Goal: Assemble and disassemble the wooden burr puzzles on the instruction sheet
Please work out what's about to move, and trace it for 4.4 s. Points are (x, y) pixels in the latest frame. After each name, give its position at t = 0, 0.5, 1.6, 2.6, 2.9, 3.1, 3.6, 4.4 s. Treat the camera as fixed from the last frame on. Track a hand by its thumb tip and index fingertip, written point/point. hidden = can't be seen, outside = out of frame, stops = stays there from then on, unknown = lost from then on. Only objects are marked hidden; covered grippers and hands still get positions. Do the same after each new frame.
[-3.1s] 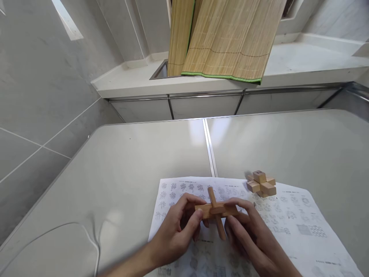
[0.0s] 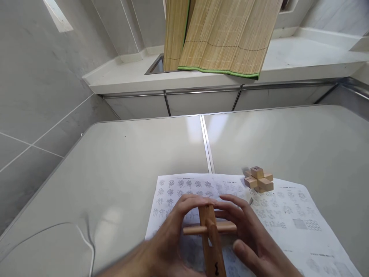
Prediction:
slotted wooden slat marked 1: (212, 233) (225, 257) (220, 234) (213, 236) (211, 237) stops
slotted wooden slat marked 2: (209, 229) (221, 246) (191, 198) (205, 211) (212, 222) (211, 222) (213, 216) (222, 220)
notched wooden slat marked 3: (212, 242) (217, 267) (186, 209) (206, 227) (212, 238) (214, 242) (217, 249) (214, 254)
left hand: outside/(208, 205) outside/(225, 233) (185, 228)/(192, 185) (213, 274)/(200, 191) outside/(205, 199) outside/(206, 200) outside/(209, 207) (211, 243)/(232, 240)
right hand: (234, 242)/(220, 198) outside/(218, 210) (221, 258)/(219, 201) (224, 229)/(218, 213) (228, 225)/(225, 226) (228, 224)/(225, 229) (229, 220)/(227, 220) (233, 226)/(230, 226)

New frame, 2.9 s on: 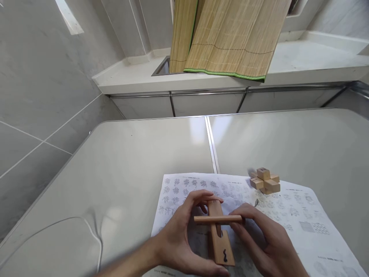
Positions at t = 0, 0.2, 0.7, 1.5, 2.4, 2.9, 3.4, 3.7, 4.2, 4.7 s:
slotted wooden slat marked 1: (217, 234) (216, 234) (216, 234) (216, 234) (216, 234) (216, 234) (216, 234) (216, 234) (216, 234) (216, 245)
slotted wooden slat marked 2: (218, 219) (218, 220) (219, 214) (228, 218) (232, 204) (236, 235) (232, 239) (230, 240) stops
notched wooden slat marked 3: (220, 234) (222, 238) (225, 245) (221, 250) (212, 244) (205, 216) (205, 222) (204, 224) (203, 227) (204, 224)
left hand: outside/(212, 196) outside/(213, 197) outside/(217, 204) (217, 240)/(239, 237) (214, 241)/(231, 239) (205, 213)/(204, 226) (203, 213)/(201, 215) (203, 213)/(203, 209) (207, 219)/(211, 207) outside/(236, 217)
right hand: (234, 223)/(231, 224) (234, 223)/(232, 227) (236, 218)/(233, 219) (239, 224)/(236, 224) (250, 206)/(248, 209) (237, 212)/(243, 229) (231, 216)/(229, 217) (229, 217)/(226, 212) (230, 214)/(227, 211) (235, 213)/(228, 211)

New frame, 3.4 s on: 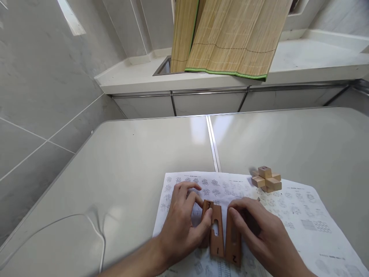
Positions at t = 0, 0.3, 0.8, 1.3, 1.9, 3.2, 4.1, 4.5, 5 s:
slotted wooden slat marked 1: (217, 231) (217, 231) (217, 231) (217, 241) (215, 221) (181, 182) (170, 174) (174, 179) (174, 179)
slotted wooden slat marked 2: (234, 235) (232, 237) (232, 236) (231, 237) (225, 219) (186, 177) (179, 170) (183, 174) (183, 174)
notched wooden slat marked 3: (206, 219) (206, 221) (204, 224) (206, 221) (208, 218) hidden (163, 181) (167, 186) (167, 186)
notched wooden block marked G: (266, 180) (266, 180) (266, 180) (266, 180) (266, 180) (266, 180) (268, 181) (262, 181) (238, 194)
notched wooden block marked Z: (265, 172) (265, 172) (265, 172) (265, 172) (265, 172) (265, 172) (270, 173) (266, 173) (244, 191)
plain notched wooden block: (272, 183) (272, 183) (272, 183) (272, 183) (272, 183) (272, 183) (277, 185) (271, 185) (241, 205)
left hand: (204, 210)/(202, 212) (204, 210)/(204, 206) (209, 217)/(212, 204) (235, 273)/(237, 214) (227, 246)/(233, 215) (191, 186)/(190, 174) (200, 197)/(203, 188) (232, 214)/(235, 205) (228, 208)/(222, 208)
right hand: (232, 213)/(230, 215) (231, 214)/(227, 210) (231, 212)/(228, 209) (236, 210)/(229, 208) (240, 207)/(231, 201) (257, 192)/(257, 193) (265, 185)/(271, 176) (266, 183)/(263, 182) (261, 191)/(256, 211)

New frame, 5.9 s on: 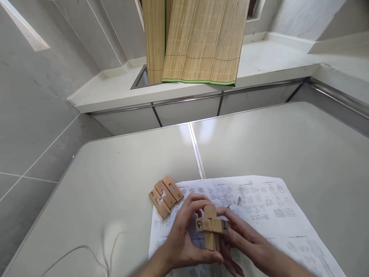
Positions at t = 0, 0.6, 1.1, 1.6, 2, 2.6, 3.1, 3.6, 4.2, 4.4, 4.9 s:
notched wooden block marked G: (205, 225) (210, 225) (213, 228) (214, 229) (210, 224) (203, 215) (207, 218) (211, 215) (217, 197) (220, 195) (224, 195)
notched wooden block marked Z: (220, 226) (220, 233) (223, 234) (222, 234) (224, 228) (223, 225) (222, 221) stops
plain notched wooden block: (211, 232) (217, 240) (218, 242) (217, 241) (215, 236) (207, 226) (211, 229) (206, 226) (222, 256) (221, 245) (214, 220)
left hand: outside/(214, 209) outside/(220, 219) outside/(220, 216) outside/(220, 215) (234, 273)/(217, 211) (223, 255)/(207, 202) (226, 261)/(212, 205) (221, 248)/(208, 208) outside/(222, 238) (234, 265)/(220, 229) (223, 231)/(209, 212)
right hand: (224, 226)/(212, 226) (217, 233)/(220, 235) (220, 233)/(220, 230) (221, 230)/(219, 228) (216, 239)/(209, 215) (215, 227)/(205, 220) (218, 226)/(211, 210) (221, 224)/(216, 222) (224, 205)/(224, 207) (225, 204)/(228, 208) (229, 203)/(236, 210)

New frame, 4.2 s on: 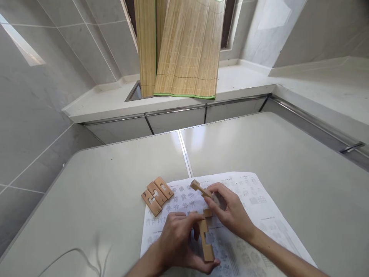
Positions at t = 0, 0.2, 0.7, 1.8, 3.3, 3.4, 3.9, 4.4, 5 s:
notched wooden block marked G: (202, 190) (204, 189) (208, 189) (207, 201) (205, 209) (206, 209) (205, 211) (205, 214) (196, 225)
notched wooden block marked Z: (208, 215) (208, 215) (208, 215) (204, 208) (202, 214) (202, 213) (199, 215) (199, 216) (189, 222)
plain notched wooden block: (206, 239) (205, 230) (200, 211) (198, 211) (197, 218) (196, 217) (193, 218) (192, 217) (182, 220)
left hand: (217, 263)/(206, 223) (217, 248)/(204, 216) (208, 221)/(195, 204) (206, 218)/(198, 202) (210, 222)/(198, 197) (209, 222)/(199, 197) (202, 223)/(200, 197) (158, 183)/(158, 183) (145, 176)/(146, 181)
right hand: (207, 196)/(208, 199) (208, 196)/(212, 200) (211, 195)/(217, 201) (214, 209)/(214, 209) (212, 212)/(201, 200) (213, 213)/(201, 201) (210, 211)/(199, 200) (210, 205)/(201, 204) (200, 223)/(201, 220)

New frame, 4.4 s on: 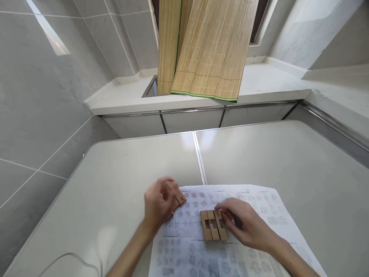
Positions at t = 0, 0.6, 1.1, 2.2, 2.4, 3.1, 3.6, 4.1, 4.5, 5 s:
notched wooden block marked G: (221, 225) (210, 235) (196, 248) (196, 248) (196, 248) (185, 242) (182, 239) stops
notched wooden block marked Z: (213, 225) (203, 230) (185, 230) (185, 230) (185, 230) (185, 230) (182, 226) (179, 225) stops
plain notched wooden block: (206, 225) (195, 227) (181, 221) (181, 221) (181, 221) (181, 221) (178, 218) (175, 216) stops
left hand: (174, 186)/(173, 185) (160, 176)/(159, 180) stops
right hand: (226, 216)/(216, 213) (215, 233)/(216, 231) (216, 231)/(205, 234) (219, 218)/(212, 221) (215, 247)/(210, 241) (208, 271)/(197, 265) (209, 246)/(197, 243) (213, 228)/(207, 233) stops

